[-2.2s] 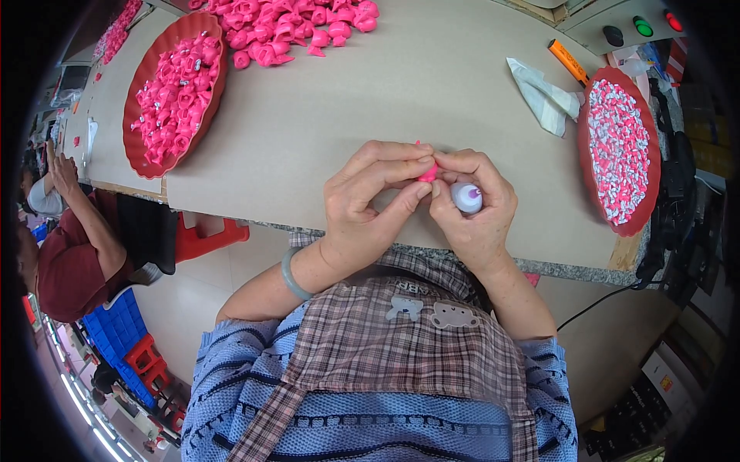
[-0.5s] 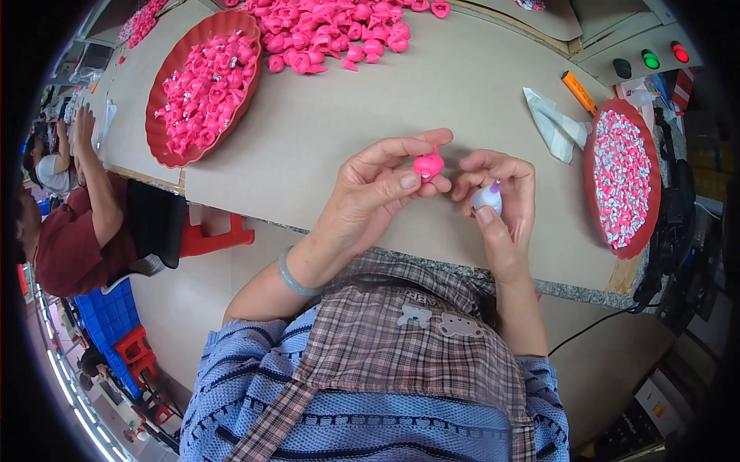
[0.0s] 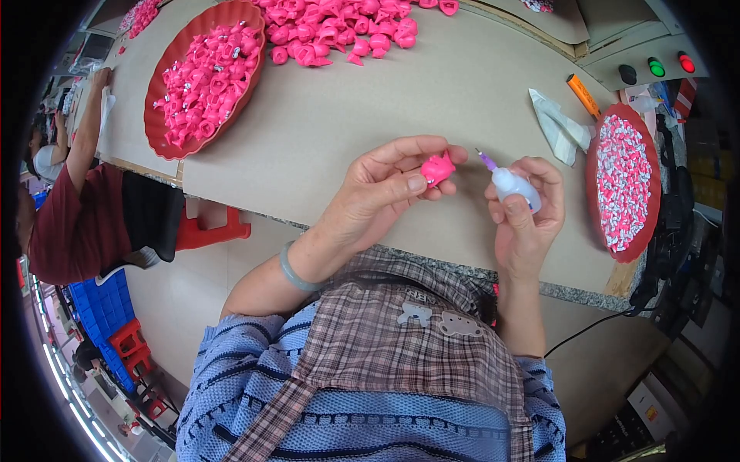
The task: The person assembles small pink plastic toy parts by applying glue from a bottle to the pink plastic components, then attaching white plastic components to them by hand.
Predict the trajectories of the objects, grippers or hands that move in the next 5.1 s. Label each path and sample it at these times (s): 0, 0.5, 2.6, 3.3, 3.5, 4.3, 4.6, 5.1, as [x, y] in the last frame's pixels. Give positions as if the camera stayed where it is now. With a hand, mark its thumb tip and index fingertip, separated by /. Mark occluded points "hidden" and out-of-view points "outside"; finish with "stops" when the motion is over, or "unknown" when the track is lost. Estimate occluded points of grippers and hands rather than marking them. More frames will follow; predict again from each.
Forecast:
pink plastic toy part: [437, 170] [434, 169] [436, 166] [436, 166] [436, 166] [451, 187] [452, 195] [453, 197]
glue bottle with purple nozzle: [515, 188] [534, 187] [517, 198] [522, 195] [540, 176] [492, 191] stops
left hand: [423, 175]/[441, 142] [430, 185]/[443, 146] [433, 180]/[443, 145] [433, 179]/[443, 143] [433, 180]/[443, 143] [442, 195]/[448, 147] [444, 199]/[454, 153] [444, 202]/[453, 152]
right hand: [504, 198]/[521, 162] [529, 193]/[552, 155] [526, 204]/[545, 167] [532, 200]/[548, 168] [543, 184]/[556, 160] [455, 200]/[451, 170] [452, 210]/[454, 186] [451, 212]/[455, 188]

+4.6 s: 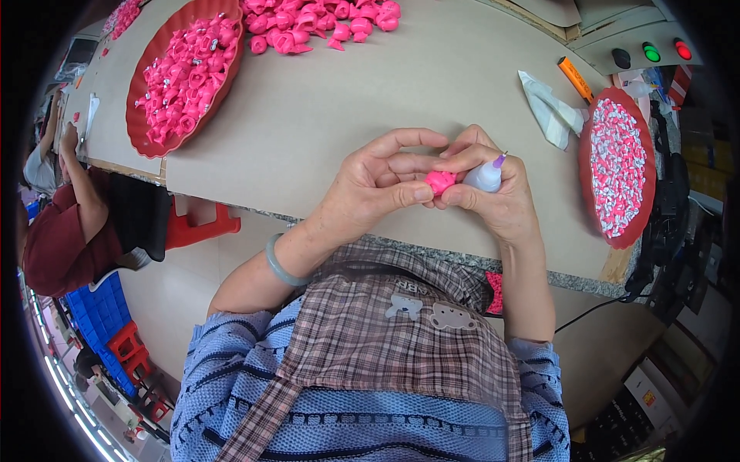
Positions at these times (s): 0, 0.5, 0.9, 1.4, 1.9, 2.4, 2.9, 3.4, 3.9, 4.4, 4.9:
pink plastic toy part: [439, 181] [440, 183] [441, 182] [440, 181] [441, 179] [440, 179] [445, 175] [428, 157] [432, 153] [425, 160] [430, 170]
glue bottle with purple nozzle: [483, 177] [484, 180] [483, 180] [484, 179] [484, 178] [484, 178] [489, 177] [553, 141] [535, 136] [492, 180] [485, 185]
white wiping cloth: [550, 110] [550, 110] [550, 110] [550, 110] [550, 110] [550, 110] [550, 110] [550, 110] [503, 110] [440, 158] [445, 164]
left hand: [431, 185]/[440, 138] [431, 189]/[440, 137] [433, 187]/[442, 136] [435, 186]/[443, 136] [435, 185]/[443, 135] [435, 185]/[443, 135] [437, 182]/[446, 130] [420, 172]/[435, 132] [425, 169]/[438, 130] [431, 177]/[438, 136] [435, 182]/[445, 154]
right hand: [440, 197]/[441, 172] [439, 199]/[443, 174] [438, 198]/[442, 173] [439, 196]/[442, 171] [439, 195]/[442, 169] [439, 194]/[442, 171] [443, 193]/[444, 160] [532, 131]/[545, 97] [517, 134]/[519, 123] [455, 168]/[458, 155] [457, 181]/[455, 164]

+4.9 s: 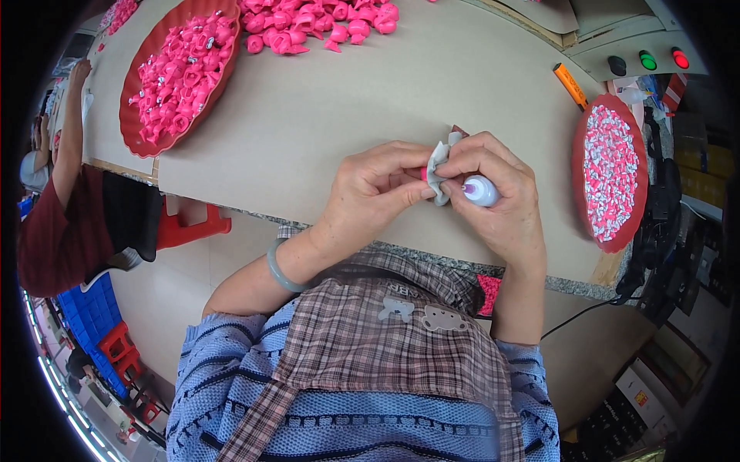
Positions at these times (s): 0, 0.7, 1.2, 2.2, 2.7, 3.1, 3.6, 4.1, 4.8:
pink plastic toy part: [424, 174] [433, 163] [435, 165] [432, 162] [430, 163] [431, 167] [428, 155] hidden hidden
glue bottle with purple nozzle: [480, 191] [536, 185] [567, 200] [474, 192] [468, 193] [470, 197] [471, 185] [474, 189] [466, 194]
white wiping cloth: [441, 169] [474, 165] [529, 165] stops
left hand: [429, 187]/[439, 158] [429, 177]/[441, 142] [429, 178]/[440, 141] [431, 176]/[440, 148] [426, 172]/[435, 149] [428, 175]/[435, 152] [422, 164]/[430, 140] [195, 66]/[194, 38] [329, 85]/[325, 41]
right hand: [451, 185]/[450, 168] [495, 177]/[503, 170] [535, 176]/[541, 163] [440, 180]/[448, 151] [439, 180]/[444, 150] [441, 184]/[445, 153] [441, 174]/[445, 142] [441, 178]/[440, 156] [434, 183]/[433, 164]

